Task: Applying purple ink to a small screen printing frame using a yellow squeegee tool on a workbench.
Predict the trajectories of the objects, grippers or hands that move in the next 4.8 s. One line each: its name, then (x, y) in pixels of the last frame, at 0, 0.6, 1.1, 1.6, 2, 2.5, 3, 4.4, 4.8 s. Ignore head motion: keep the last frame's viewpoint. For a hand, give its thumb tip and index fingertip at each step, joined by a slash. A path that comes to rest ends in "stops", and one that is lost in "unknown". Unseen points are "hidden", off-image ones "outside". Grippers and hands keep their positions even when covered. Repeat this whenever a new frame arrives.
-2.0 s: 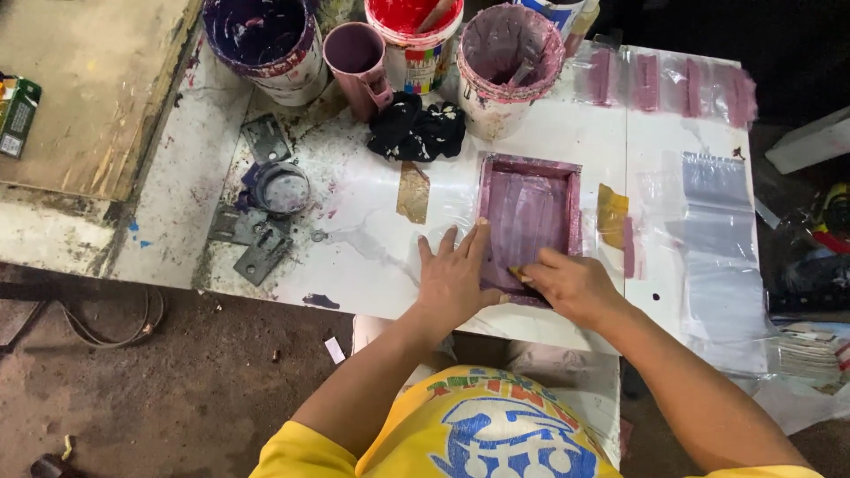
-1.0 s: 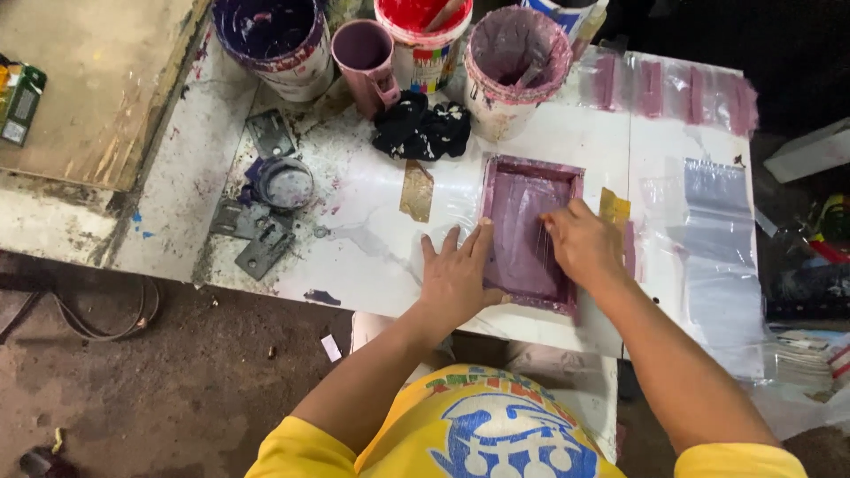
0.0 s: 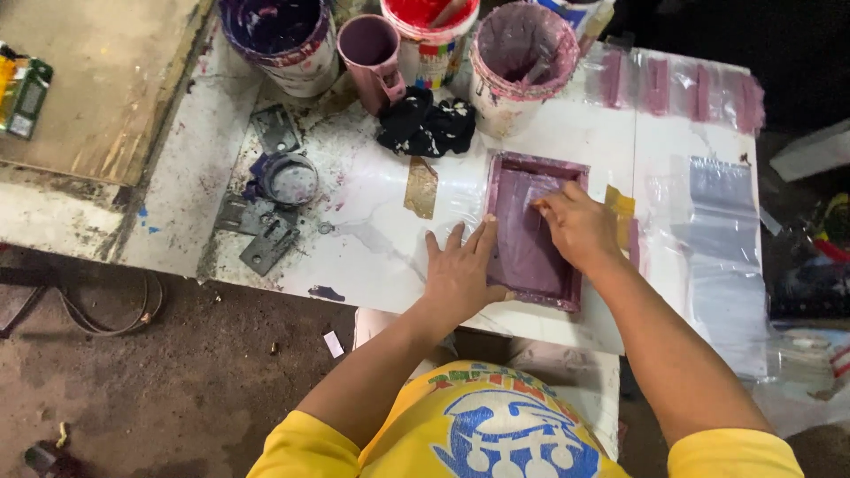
small yellow squeegee: (539, 203) (536, 233) (529, 200) (522, 277) (542, 179) (517, 220) (534, 280) (541, 238) (539, 178)
right hand: (540, 212)/(543, 207) (537, 239)/(537, 231) (532, 208)/(533, 203) (530, 282)/(530, 284) (544, 187)/(547, 181) (520, 222)/(521, 223) (547, 282)/(544, 286) (543, 245)/(544, 239) (541, 184)/(544, 181)

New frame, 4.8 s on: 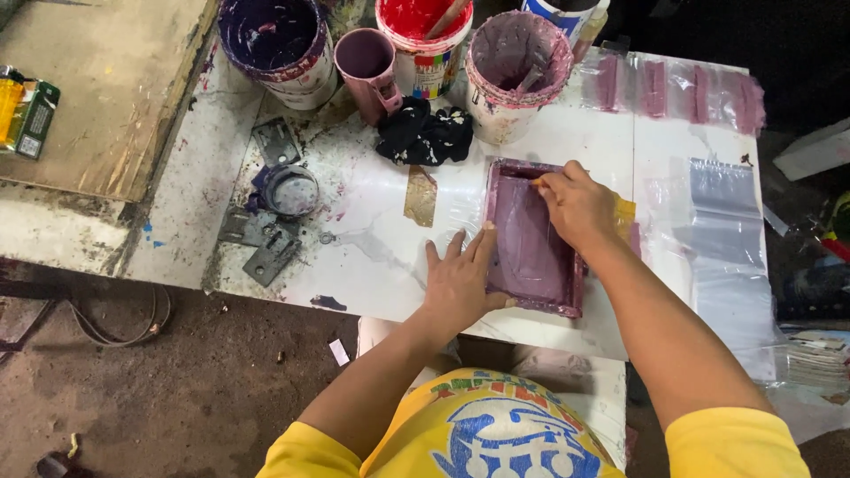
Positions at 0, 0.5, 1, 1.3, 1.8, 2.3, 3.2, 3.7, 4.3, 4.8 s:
small yellow squeegee: (538, 183) (533, 269) (544, 228) (532, 192) (526, 280) (529, 275) (520, 258) (547, 263) (534, 229) (543, 232)
left hand: (508, 299)/(492, 228) (507, 298)/(492, 229) (508, 299)/(493, 229) (518, 300)/(494, 230) (524, 295)/(492, 253) (507, 300)/(490, 258) stops
right hand: (540, 189)/(542, 186) (539, 279)/(536, 276) (543, 230)/(546, 227) (533, 197)/(537, 191) (538, 287)/(533, 286) (535, 277)/(534, 281) (530, 262)/(526, 265) (551, 265)/(549, 263) (534, 232)/(531, 229) (546, 234)/(542, 232)

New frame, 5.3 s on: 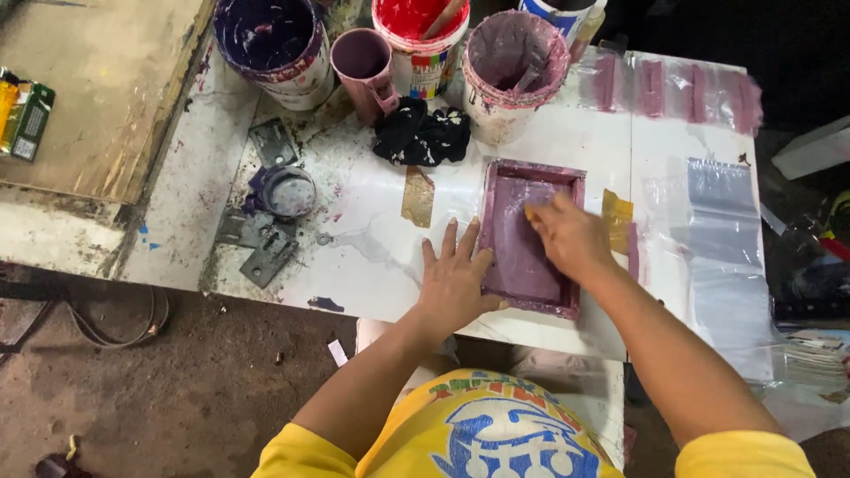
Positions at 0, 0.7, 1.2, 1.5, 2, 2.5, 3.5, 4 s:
small yellow squeegee: (531, 212) (546, 203) (540, 245) (521, 274) (539, 195) (524, 283) (524, 254) (544, 242)
right hand: (533, 222)/(530, 215) (551, 209)/(555, 205) (538, 252)/(538, 248) (522, 281)/(520, 275) (539, 203)/(542, 198) (532, 293)/(529, 289) (529, 261)/(525, 257) (546, 249)/(546, 243)

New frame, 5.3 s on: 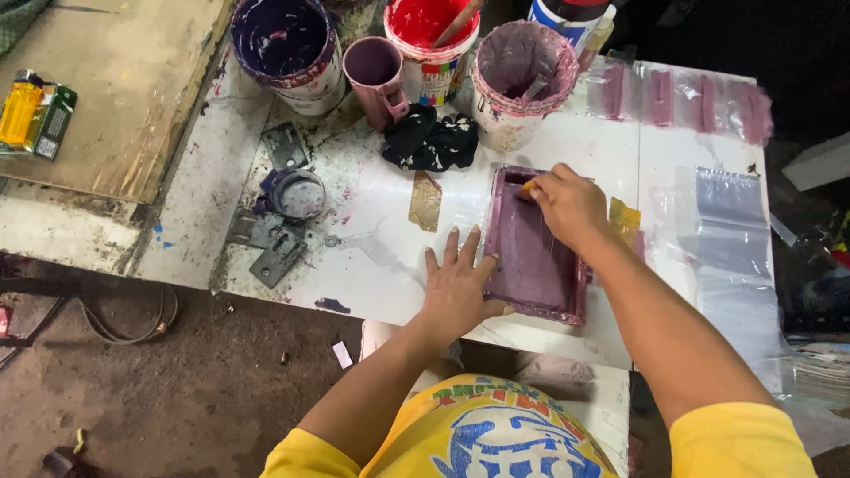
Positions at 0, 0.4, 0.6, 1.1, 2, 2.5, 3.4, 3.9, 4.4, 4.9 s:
small yellow squeegee: (529, 189) (517, 194) (517, 241) (547, 236) (554, 194) (547, 198) (518, 187) (529, 291) (527, 177) (521, 268)
right hand: (533, 193)/(535, 189) (519, 198)/(521, 198) (521, 244)/(518, 243) (556, 240)/(555, 238) (557, 198)/(562, 195) (550, 201)/(553, 198) (521, 191)/(522, 190) (536, 291)/(533, 292) (530, 182)/(535, 178) (529, 270)/(529, 271)

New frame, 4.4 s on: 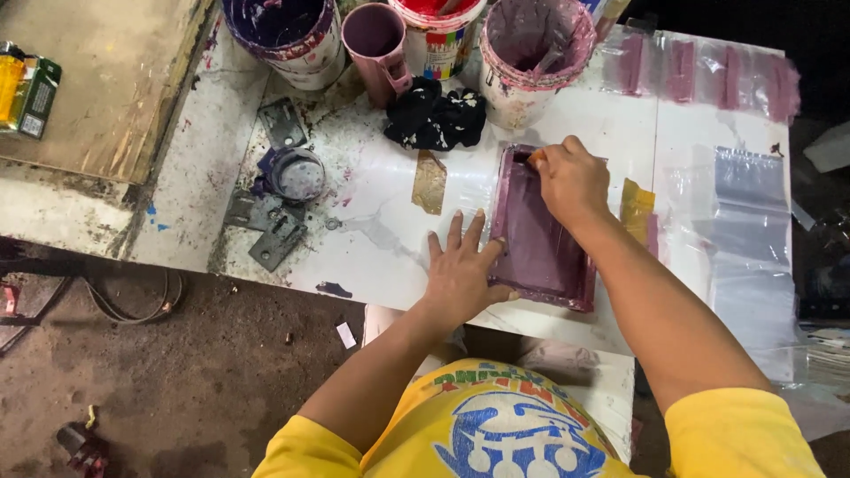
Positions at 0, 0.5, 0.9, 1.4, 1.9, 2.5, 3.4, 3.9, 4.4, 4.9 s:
small yellow squeegee: (537, 158) (528, 253) (570, 179) (537, 254) (550, 286) (552, 189) (546, 187) (534, 279) (551, 186) (549, 184)
right hand: (539, 163)/(545, 159) (536, 255)/(536, 256) (574, 184)/(578, 180) (543, 256)/(542, 255) (557, 281)/(563, 287) (556, 195)/(560, 193) (549, 193)/(551, 191) (547, 289)/(540, 284) (554, 192)/(557, 188) (551, 190)/(554, 188)

